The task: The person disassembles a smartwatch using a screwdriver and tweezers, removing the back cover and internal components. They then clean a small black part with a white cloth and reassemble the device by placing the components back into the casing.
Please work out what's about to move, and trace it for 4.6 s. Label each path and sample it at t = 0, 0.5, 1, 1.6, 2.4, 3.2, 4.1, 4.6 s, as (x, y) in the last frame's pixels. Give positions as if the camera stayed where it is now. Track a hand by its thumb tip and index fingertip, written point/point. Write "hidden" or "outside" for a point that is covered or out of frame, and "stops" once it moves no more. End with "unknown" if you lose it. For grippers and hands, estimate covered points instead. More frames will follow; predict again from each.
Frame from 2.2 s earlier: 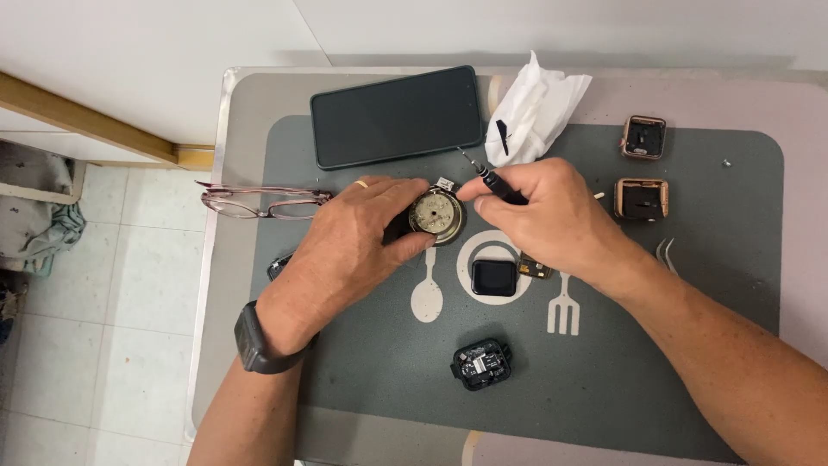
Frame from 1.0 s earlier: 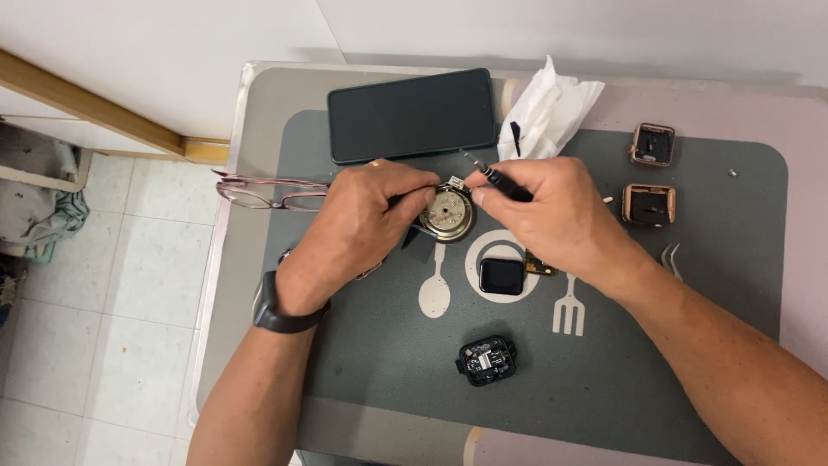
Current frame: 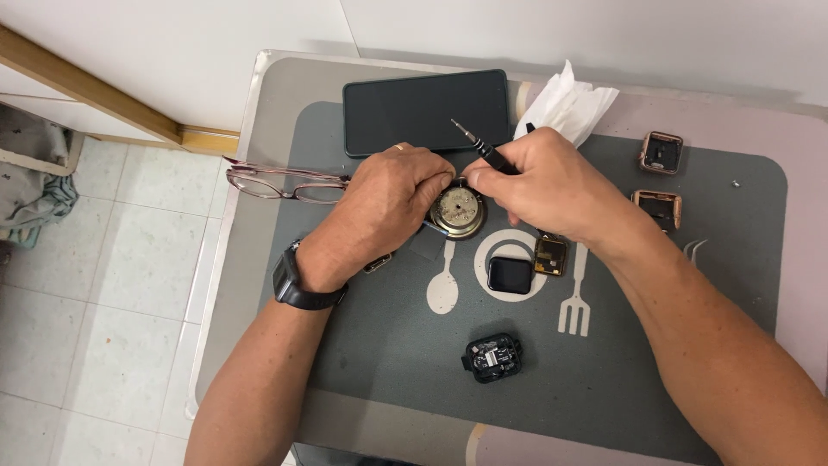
black precision screwdriver: (492, 155) (523, 154) (512, 190) (509, 189) (499, 191) (495, 195) (500, 195) (504, 193)
left hand: (447, 170)/(455, 180) (449, 173)/(456, 181) (448, 174)/(447, 188) (446, 173)/(456, 177) (447, 174)/(455, 180) (450, 190)/(467, 180) (449, 186)/(448, 188) (473, 195)/(465, 195)
right hand: (488, 179)/(488, 209) (509, 155)/(491, 146) (505, 194)/(490, 180) (496, 192)/(482, 181) (492, 195)/(480, 182) (493, 195)/(488, 179) (491, 192)/(490, 185) (502, 195)/(491, 181)

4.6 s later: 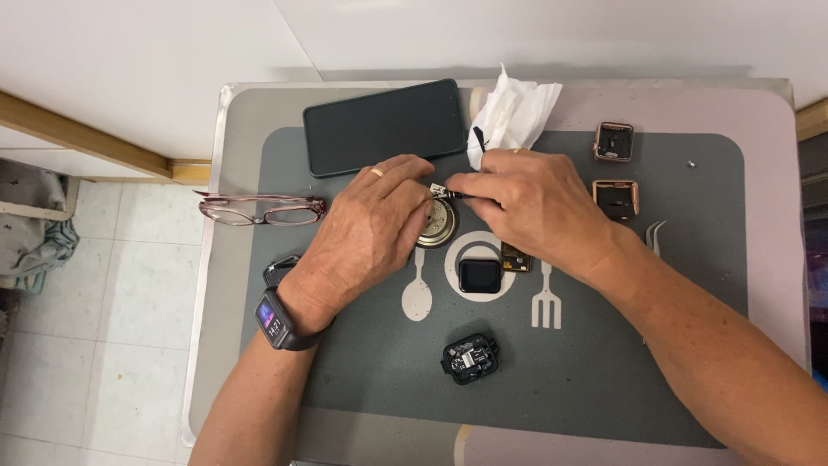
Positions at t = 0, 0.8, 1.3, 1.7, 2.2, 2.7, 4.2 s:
black precision screwdriver: (468, 195) (515, 155) (507, 142) (504, 144) (507, 146) (514, 142) (506, 143)
left hand: (433, 201)/(427, 203) (428, 201)/(433, 201) (445, 211)/(448, 211) (446, 210)/(452, 205) (445, 208)/(450, 204) (415, 197)/(422, 190) (434, 209)/(428, 183)
right hand: (466, 198)/(455, 185) (504, 162)/(480, 142) (497, 146)/(482, 127) (495, 146)/(482, 128) (497, 147)/(483, 127) (501, 145)/(487, 125) (490, 146)/(481, 131)

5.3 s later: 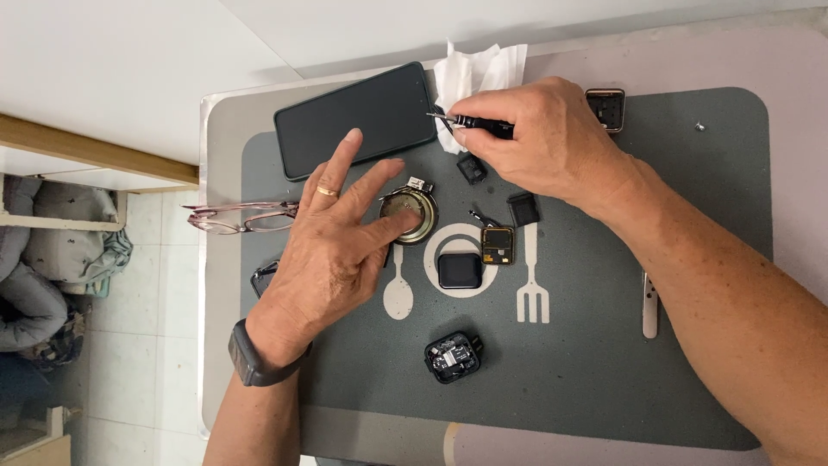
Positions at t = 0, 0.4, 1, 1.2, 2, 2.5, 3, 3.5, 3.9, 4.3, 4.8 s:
black precision screwdriver: (480, 124) (480, 124) (483, 123) (483, 122) (486, 122) (488, 120) (490, 114) stops
left hand: (370, 222)/(417, 218) (353, 218)/(399, 208) (381, 218)/(416, 221) (376, 214)/(411, 211) (347, 200)/(333, 220) (331, 203)/(330, 214) (336, 209)/(327, 200) (377, 237)/(388, 205) (357, 230)/(362, 195) (364, 241)/(361, 187) (393, 243)/(394, 228)
right hand: (466, 127)/(454, 118) (466, 126)/(452, 119) (463, 128)/(456, 112) stops

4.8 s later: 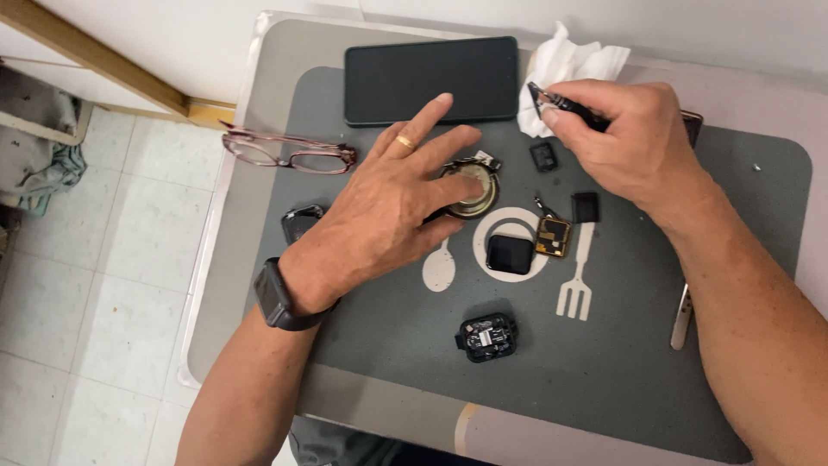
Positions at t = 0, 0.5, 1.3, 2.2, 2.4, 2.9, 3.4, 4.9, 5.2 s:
black precision screwdriver: (580, 111) (575, 110) (574, 111) (656, 93) (740, 154) (675, 226) (673, 223) (613, 301) (575, 339)
black smartwatch body with exposed circuitry: (486, 337) (486, 337) (486, 337) (486, 337) (486, 337) (486, 337) (492, 341) (400, 304) (410, 311)
left hand: (460, 213)/(473, 196) (456, 214)/(477, 187) (458, 214)/(482, 188) (381, 142)/(379, 153) (384, 286)/(370, 275) (496, 367)/(464, 309) (484, 352)/(487, 333) (407, 341)/(377, 279) (420, 331)/(400, 294)
right hand: (551, 111)/(547, 98) (552, 110)/(544, 97) (554, 111)/(546, 95) (621, 97)/(611, 56) (778, 172)/(718, 117) (653, 235)/(655, 192) (658, 227)/(662, 204) (587, 304)/(575, 274) (569, 341)/(558, 329)

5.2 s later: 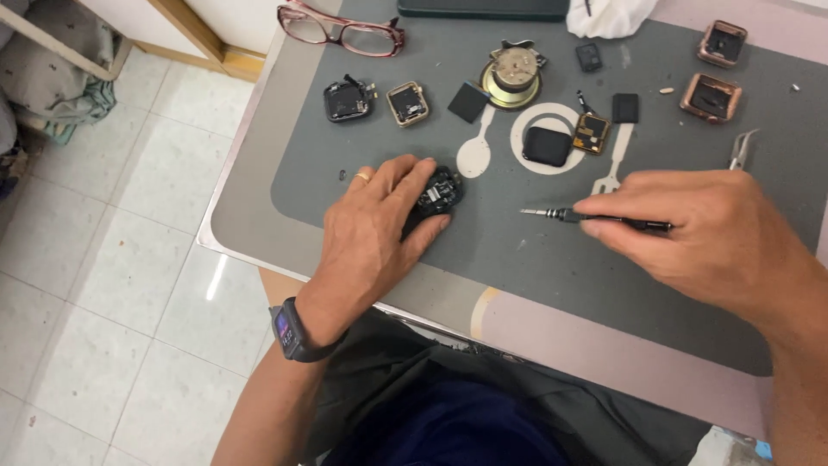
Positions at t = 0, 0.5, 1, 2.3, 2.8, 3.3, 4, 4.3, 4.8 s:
black precision screwdriver: (602, 219) (612, 185) (598, 204) (685, 135) hidden hidden (778, 77) stops
black smartwatch body with exposed circuitry: (437, 190) (443, 199) (447, 198) (421, 157) (311, 119) (336, 116) (319, 155) stops
black rounded smartwatch screen: (547, 145) (547, 145) (547, 145) (547, 145) (547, 145) (547, 145) (547, 145) (547, 161) (485, 185)
left hand: (444, 215)/(430, 168) (430, 221)/(441, 168) (426, 222)/(436, 157) (423, 188)/(426, 162) (280, 122)/(348, 115) (309, 130)/(354, 132) (500, 187)/(514, 156) (527, 173)/(544, 152) (481, 203)/(495, 159)
right hand: (594, 222)/(585, 208) (635, 178)/(637, 129) (598, 196)/(614, 150) (723, 97)/(741, 77) unknown

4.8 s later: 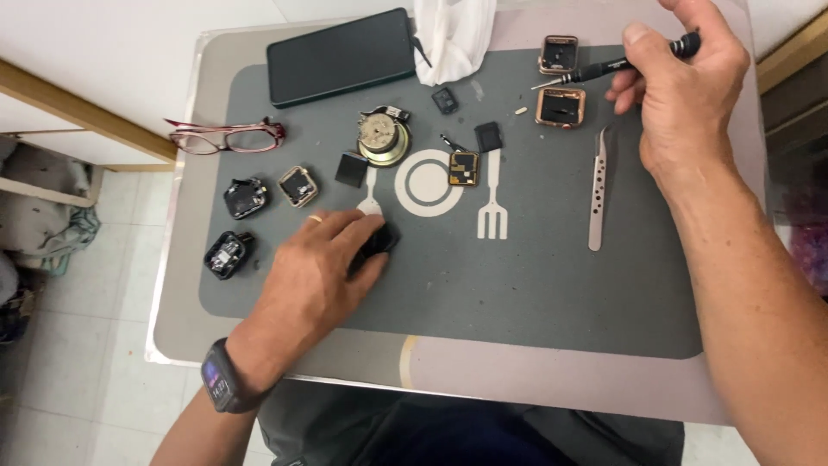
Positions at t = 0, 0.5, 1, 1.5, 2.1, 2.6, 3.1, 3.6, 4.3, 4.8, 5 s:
black precision screwdriver: (613, 66) (612, 65) (610, 64) (608, 64) (609, 65) (605, 65) (605, 64) (605, 65) (606, 59) (657, 22) (666, 15)
black rounded smartwatch screen: (379, 241) (403, 215) stops
thin black square panel: (351, 170) (352, 167) (265, 131) (303, 188) hidden hidden hidden (357, 191) stops
gold and black circuit module with flex cable: (463, 168) (463, 168) (463, 168) (463, 168) (463, 168) (463, 179) (462, 190) (462, 201) (454, 205) stops
small black watch battery: (488, 136) (488, 136) (488, 136) (488, 136) (488, 136) (488, 136) (488, 136) (488, 136) (457, 105) (476, 158) (476, 158)
left hand: (381, 258)/(380, 217) (364, 178)/(338, 157) (281, 148)/(245, 103) (313, 199)/(282, 151) (429, 200)/(443, 148) (452, 156)/(477, 143) (445, 163)/(466, 163) (477, 218)/(456, 211) (458, 99)/(472, 73) (612, 198)/(602, 160) (568, 203)/(600, 156)
right hand: (634, 32)/outside (632, 32)/outside (630, 29)/outside (629, 30)/outside (627, 30)/outside (627, 30)/outside (628, 29)/outside (628, 30)/outside (633, 23)/outside outside outside

